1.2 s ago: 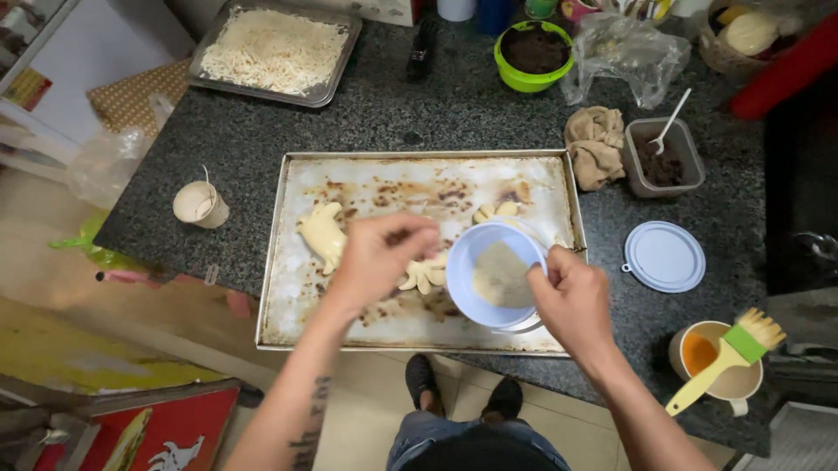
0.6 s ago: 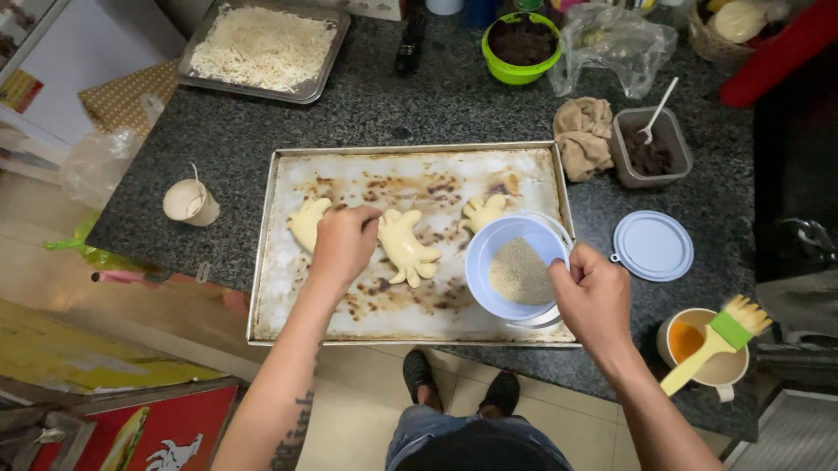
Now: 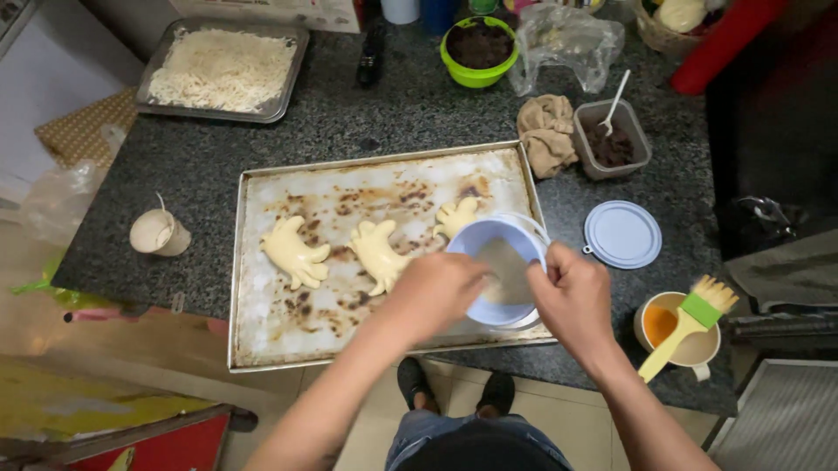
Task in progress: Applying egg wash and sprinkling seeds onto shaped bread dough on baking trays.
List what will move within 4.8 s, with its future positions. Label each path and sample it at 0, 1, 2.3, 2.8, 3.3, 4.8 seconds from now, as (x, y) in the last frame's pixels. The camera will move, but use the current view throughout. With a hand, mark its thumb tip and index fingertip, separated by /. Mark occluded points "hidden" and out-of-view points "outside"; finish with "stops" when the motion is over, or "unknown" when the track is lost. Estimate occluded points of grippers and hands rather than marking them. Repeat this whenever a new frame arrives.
small light-blue bucket of seeds: (499, 272) (571, 265) (559, 271) (624, 206) (639, 205) (690, 189)
left hand: (478, 279)/(486, 277) (467, 203)/(476, 195) (564, 285)/(567, 287) (476, 262)/(490, 243) (419, 281)/(424, 268) (238, 255)/(242, 258)
right hand: (534, 268)/(553, 291) (611, 275)/(627, 296) (594, 277)/(613, 291) (660, 218)/(654, 222) (674, 217)/(669, 224) (493, 351)/(495, 354)

